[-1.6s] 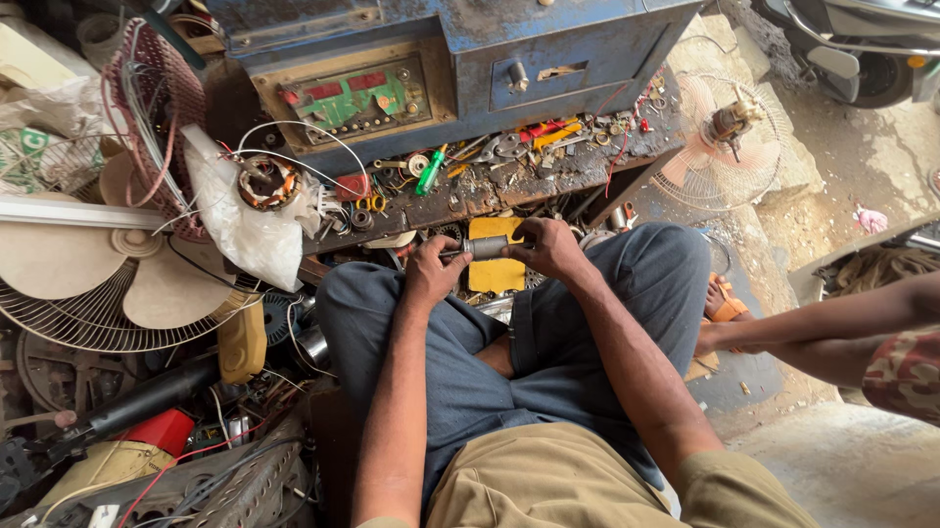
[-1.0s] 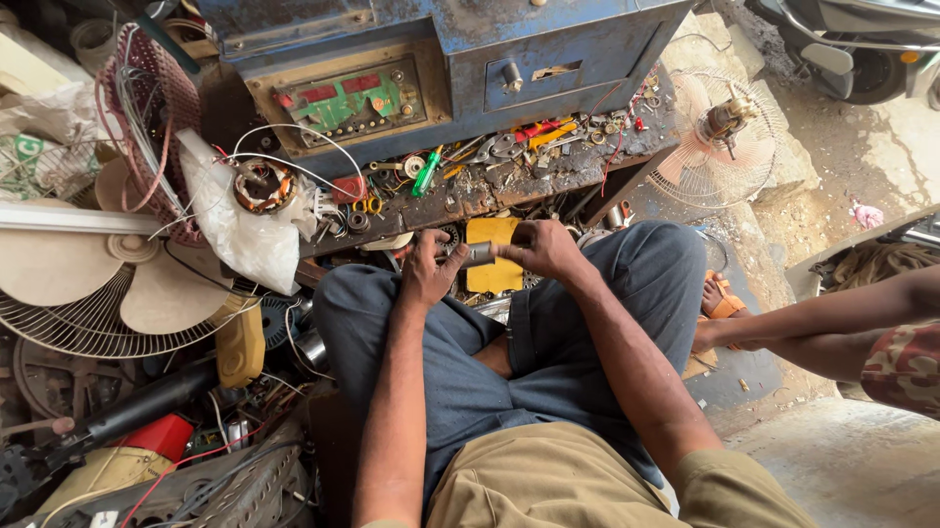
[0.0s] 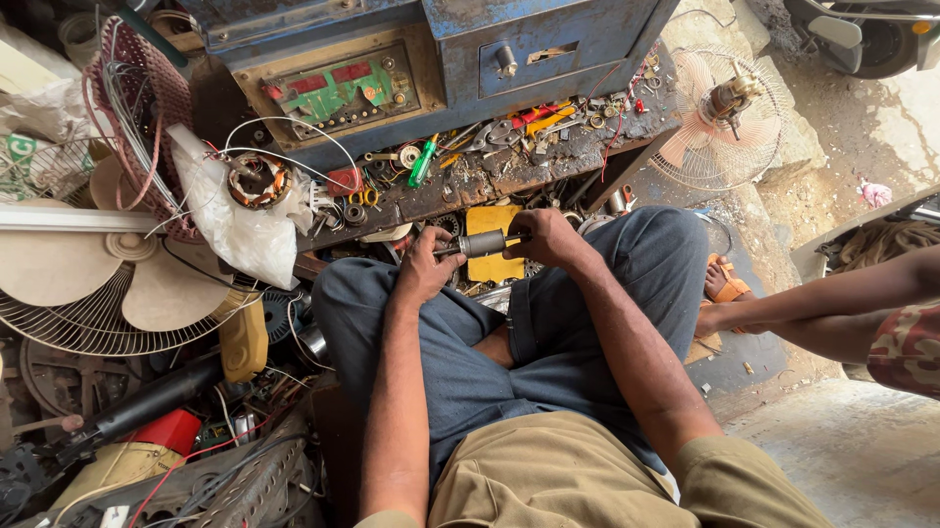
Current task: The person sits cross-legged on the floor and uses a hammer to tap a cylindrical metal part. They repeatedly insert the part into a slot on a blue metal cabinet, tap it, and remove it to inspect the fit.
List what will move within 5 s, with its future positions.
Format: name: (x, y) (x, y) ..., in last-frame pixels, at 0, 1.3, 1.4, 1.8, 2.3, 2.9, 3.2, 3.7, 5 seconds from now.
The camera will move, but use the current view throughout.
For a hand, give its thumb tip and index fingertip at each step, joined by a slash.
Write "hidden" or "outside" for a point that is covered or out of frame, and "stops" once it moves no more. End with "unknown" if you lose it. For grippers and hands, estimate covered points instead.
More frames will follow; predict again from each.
left hand: (462, 258)/(446, 236) (465, 261)/(452, 252) (466, 262)/(451, 253) (473, 262)/(451, 253) (461, 236)/(442, 259) (457, 237)/(443, 251) (469, 264)/(449, 252) (460, 237)/(450, 261) (478, 266)/(448, 263)
right hand: (506, 257)/(514, 234) (506, 255)/(512, 239) (506, 264)/(514, 237) (504, 262)/(514, 238) (500, 214)/(516, 240) (497, 224)/(516, 237) (498, 266)/(512, 237) (500, 215)/(520, 239) (494, 238)/(515, 237)

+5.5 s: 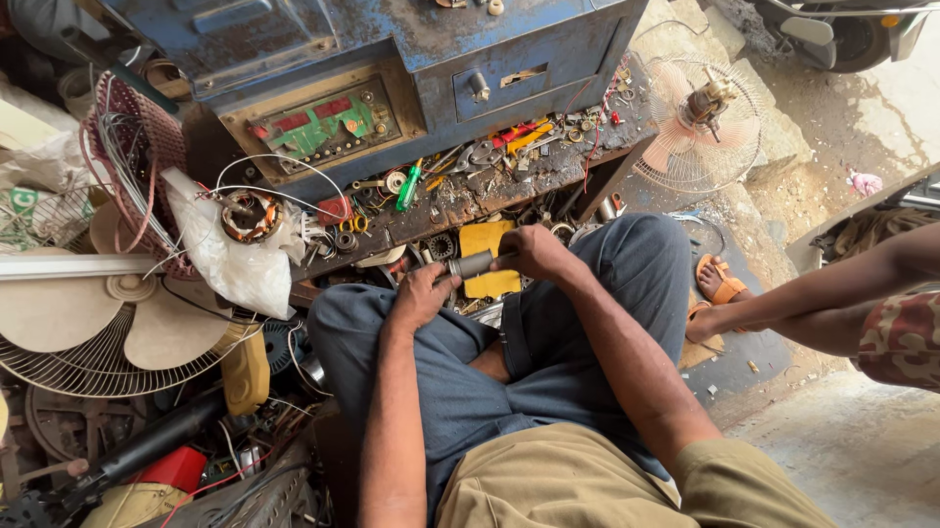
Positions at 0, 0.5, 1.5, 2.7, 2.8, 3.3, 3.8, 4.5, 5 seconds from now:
cylindrical metal rotor with shaft: (473, 264) (472, 271) (468, 272) (464, 268) (465, 268) (463, 271) (474, 268) (599, 241) (615, 240)
left hand: (459, 279)/(448, 279) (471, 284)/(446, 288) (457, 268)/(437, 266) (465, 267)/(439, 237) (457, 262)/(441, 241) (454, 262)/(438, 244) (468, 257)/(453, 241) (640, 256)/(634, 204) (636, 242)/(628, 227)
right hand: (492, 268)/(504, 254) (487, 274)/(502, 254) (479, 295)/(481, 258) (466, 289)/(477, 269) (466, 291)/(477, 271) (462, 293)/(476, 275) (482, 253)/(472, 261) (589, 210)/(560, 216) (607, 196)/(573, 215)

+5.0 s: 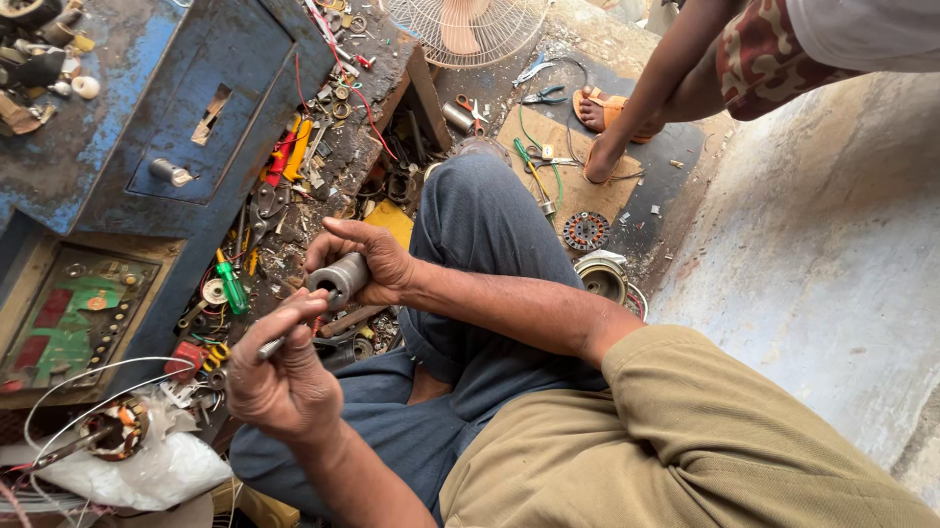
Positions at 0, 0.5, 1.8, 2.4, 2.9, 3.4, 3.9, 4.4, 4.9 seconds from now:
cylindrical metal rotor with shaft: (339, 279) (338, 281) (361, 260) (364, 269) (358, 259) (415, 184) (334, 312) (342, 300) (342, 306)
left hand: (299, 320)/(286, 307) (319, 330)/(300, 324) (392, 353)/(378, 343) (393, 349)/(380, 342) (396, 345)/(384, 339) (398, 345)/(385, 337) (400, 339)/(381, 324) (398, 345)/(389, 343) (399, 343)/(388, 346)
right hand: (333, 215)/(314, 259) (330, 215)/(313, 256) (348, 223)/(347, 239) (334, 235)/(346, 250) (337, 229)/(346, 241) (408, 154)/(403, 168) (318, 287)/(320, 296) (325, 277)/(329, 294) (325, 289)/(321, 301)

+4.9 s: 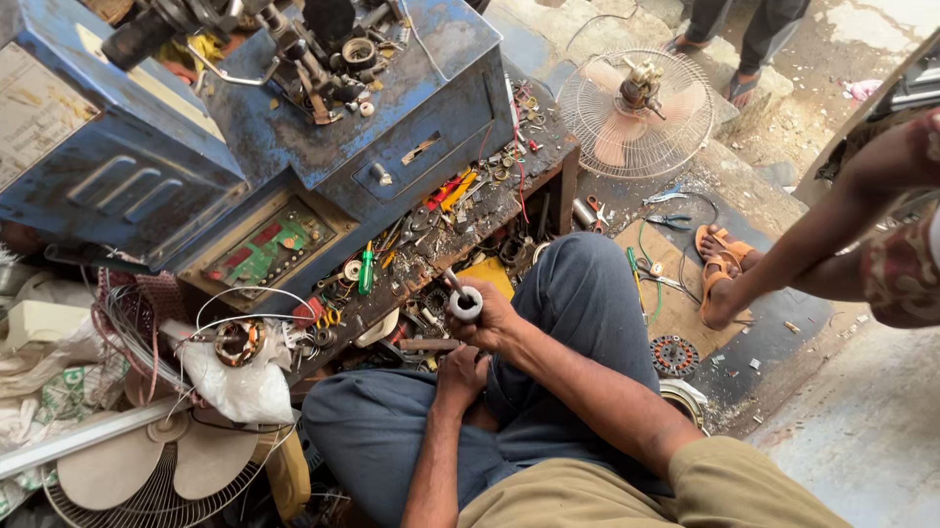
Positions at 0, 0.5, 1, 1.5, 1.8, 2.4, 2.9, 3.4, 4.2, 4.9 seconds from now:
cylindrical metal rotor with shaft: (466, 304) (471, 297) (480, 291) stops
right hand: (458, 285)/(452, 292) (462, 268)/(466, 286) (469, 263)/(470, 279) (470, 265)/(469, 278) (467, 266)/(472, 286) (464, 266)/(465, 283) (466, 268)/(464, 290) (471, 261)/(472, 279) stops

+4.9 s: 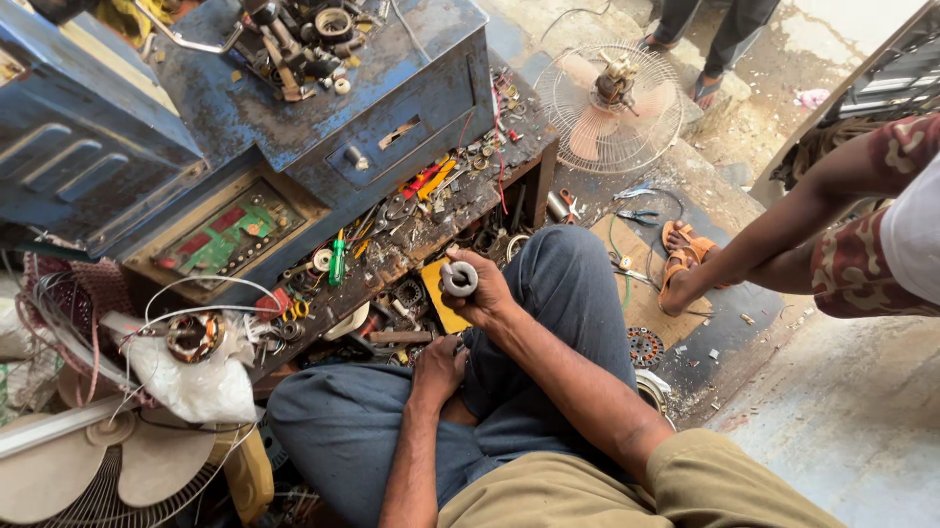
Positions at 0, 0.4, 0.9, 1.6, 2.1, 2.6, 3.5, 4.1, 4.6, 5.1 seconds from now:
cylindrical metal rotor with shaft: (460, 279) (465, 272) (473, 266) (473, 265) hidden hidden hidden hidden (469, 271) (471, 265)
left hand: (466, 351)/(457, 341) (466, 348)/(456, 340) (467, 350)/(459, 341) (467, 343)/(459, 330) (536, 298)/(488, 224) (523, 269)/(496, 240) (544, 242)/(508, 217) (540, 219)/(508, 201) (564, 254)/(527, 226) (552, 223)/(521, 207)
right hand: (453, 247)/(452, 263) (458, 245)/(457, 256) (468, 238)/(468, 252) (468, 238)/(469, 250) (467, 255)/(456, 259) (483, 248)/(459, 244) (481, 235)/(448, 237) (483, 224)/(449, 226) (486, 228)/(457, 226) (481, 230)/(453, 233)

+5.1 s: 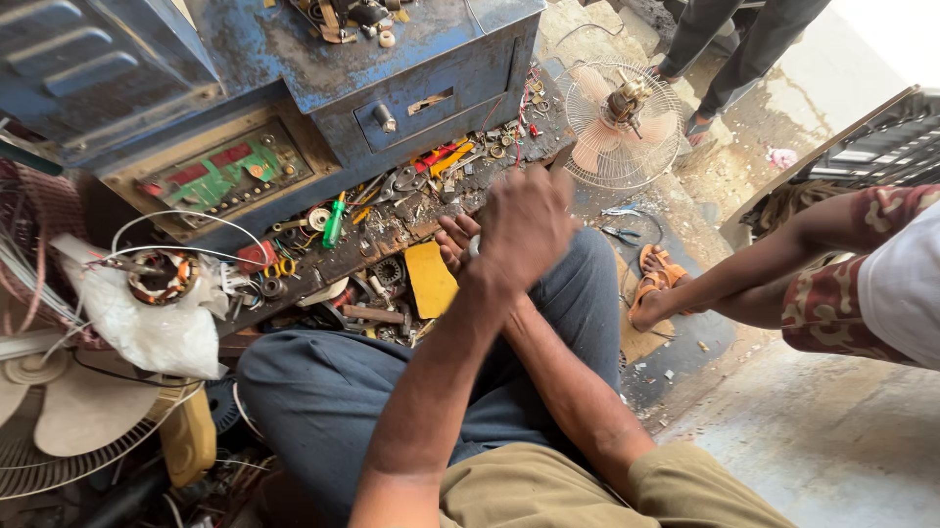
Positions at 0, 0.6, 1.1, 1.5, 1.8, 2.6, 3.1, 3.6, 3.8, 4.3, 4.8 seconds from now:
cylindrical metal rotor with shaft: (473, 249) (473, 256) (425, 313) (397, 327) (390, 336) (448, 292) (493, 258) (479, 270) (460, 262) (396, 318) (377, 324)
left hand: (575, 218)/(548, 196) (492, 273)/(468, 237) (409, 309)/(416, 313) (364, 302)/(373, 298) (358, 305)/(370, 297) (497, 254)/(474, 215) (508, 237)/(492, 227) (496, 244)/(473, 238) (423, 260)/(410, 249) (353, 289)/(384, 286) (350, 296)/(359, 288)
right hand: (490, 215)/(459, 214) (516, 209)/(467, 208) (461, 241)/(437, 233) (422, 282)/(420, 273) (425, 265)/(426, 264) (460, 237)/(431, 246) (486, 221)/(468, 226) (475, 234)/(467, 243) (470, 235)/(467, 235) (423, 278)/(421, 268) (410, 291)/(426, 278)

